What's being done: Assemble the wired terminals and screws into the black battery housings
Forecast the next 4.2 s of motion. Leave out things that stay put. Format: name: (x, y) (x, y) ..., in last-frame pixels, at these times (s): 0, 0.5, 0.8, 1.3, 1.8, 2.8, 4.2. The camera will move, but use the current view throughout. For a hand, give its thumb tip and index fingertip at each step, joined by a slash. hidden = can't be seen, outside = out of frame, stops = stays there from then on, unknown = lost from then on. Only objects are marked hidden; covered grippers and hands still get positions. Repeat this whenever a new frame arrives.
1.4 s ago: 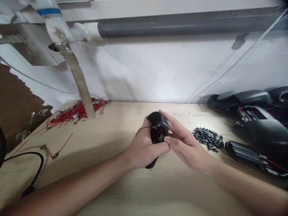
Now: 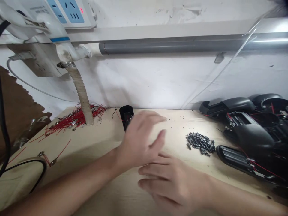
black battery housing with red wire: (251, 131) (251, 131) (261, 124) (228, 80) (147, 123) (160, 140) (164, 140)
left hand: (163, 130)/(166, 118) (242, 134)/(287, 134) (254, 131)/outside (246, 83)/(228, 78) (148, 111)/(151, 115) (158, 131)/(163, 120) (163, 139)/(167, 123)
right hand: (151, 193)/(140, 187) (146, 201)/(136, 197) (145, 194)/(140, 187) (147, 199)/(136, 191) (154, 191)/(141, 188) (162, 133)/(166, 114) (162, 134)/(166, 112)

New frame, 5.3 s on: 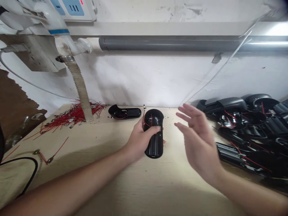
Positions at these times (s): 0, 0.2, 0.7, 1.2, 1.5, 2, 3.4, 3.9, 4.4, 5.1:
black battery housing with red wire: (154, 134) (152, 132) (152, 133) (152, 133) (150, 132) (145, 128) (153, 133) stops
small black plastic fastener: hidden hidden (185, 142) (176, 137) (165, 129) (159, 130) stops
left hand: (163, 126)/(156, 122) (159, 125)/(153, 121) (159, 126)/(153, 122) (159, 127)/(154, 122) (156, 125)/(150, 120) (150, 122)/(145, 118) (158, 129)/(155, 120) (156, 128)/(155, 119) (156, 127)/(151, 120) (164, 134)/(154, 115)
right hand: (179, 123)/(184, 107) (188, 117)/(181, 115) (190, 140)/(189, 143) (180, 140)/(178, 139) (165, 132)/(164, 129) (158, 132)/(159, 131) (159, 131)/(158, 128) (159, 131)/(159, 129) (160, 131)/(160, 129) (161, 129)/(162, 131)

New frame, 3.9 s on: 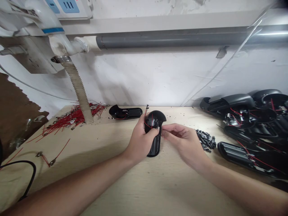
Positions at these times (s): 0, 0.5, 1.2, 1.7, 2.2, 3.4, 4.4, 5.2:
left hand: (158, 128)/(156, 119) (157, 128)/(153, 121) (166, 135)/(155, 115) (167, 141)/(158, 118) (165, 139)/(157, 122) (166, 144)/(161, 120) (160, 130)/(154, 115) (160, 137)/(151, 121)
right hand: (161, 132)/(161, 129) (162, 131)/(162, 129) (163, 130)/(164, 131) (163, 135)/(166, 136) (163, 136)/(167, 137) (162, 134)/(159, 113) (164, 129)/(160, 116) (161, 137)/(157, 137)

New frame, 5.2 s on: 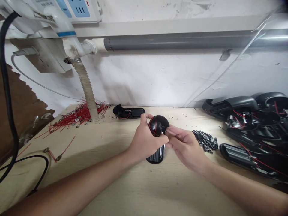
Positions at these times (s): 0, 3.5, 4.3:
black battery housing with red wire: (158, 138) (134, 119) (134, 119)
left hand: (163, 136)/(154, 120) (172, 128)/(174, 128) (164, 127)/(165, 123)

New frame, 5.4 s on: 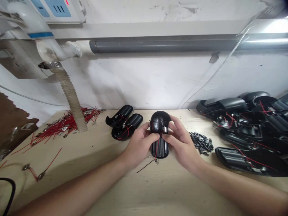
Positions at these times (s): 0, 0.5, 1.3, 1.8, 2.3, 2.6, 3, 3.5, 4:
black battery housing with red wire: (160, 134) (160, 136) (159, 138) (151, 137) (152, 137) (152, 136) (151, 136) (146, 134) (149, 135)
small black plastic fastener: hidden hidden hidden hidden (186, 142) (185, 142) (175, 137) (157, 131) (159, 129)
left hand: (162, 134)/(162, 130) (162, 135)/(160, 132) (163, 135)/(161, 132) (158, 130)/(149, 125) (153, 124)/(150, 124) (152, 125)/(151, 123) (155, 126)/(151, 126) (151, 129)/(146, 122) (153, 130)/(148, 123)
right hand: (161, 134)/(162, 117) (164, 130)/(164, 119) (162, 134)/(161, 120) (173, 122)/(169, 111) (188, 132)/(184, 133) (189, 142)/(186, 143) (177, 138)/(176, 140) (158, 132)/(157, 132) (158, 132)/(156, 130)

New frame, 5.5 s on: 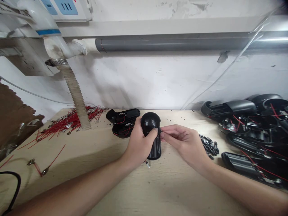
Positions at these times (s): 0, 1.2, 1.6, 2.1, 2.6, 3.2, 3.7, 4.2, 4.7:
black battery housing with red wire: (152, 136) (152, 137) (152, 139) (156, 142) (157, 142) (154, 142) stops
left hand: (155, 128)/(150, 122) (157, 129)/(153, 126) (161, 137)/(155, 120) (172, 152)/(159, 118) (169, 149)/(164, 124) (171, 148)/(167, 127) (170, 146)/(166, 125) (167, 143)/(158, 117) (158, 133)/(156, 115)
right hand: (161, 134)/(160, 131) (161, 133)/(162, 134) (163, 136)/(157, 117) (167, 148)/(155, 125) (169, 149)/(156, 126) (163, 140)/(153, 122) (162, 138)/(154, 123) (163, 135)/(156, 123) (163, 134)/(157, 118)

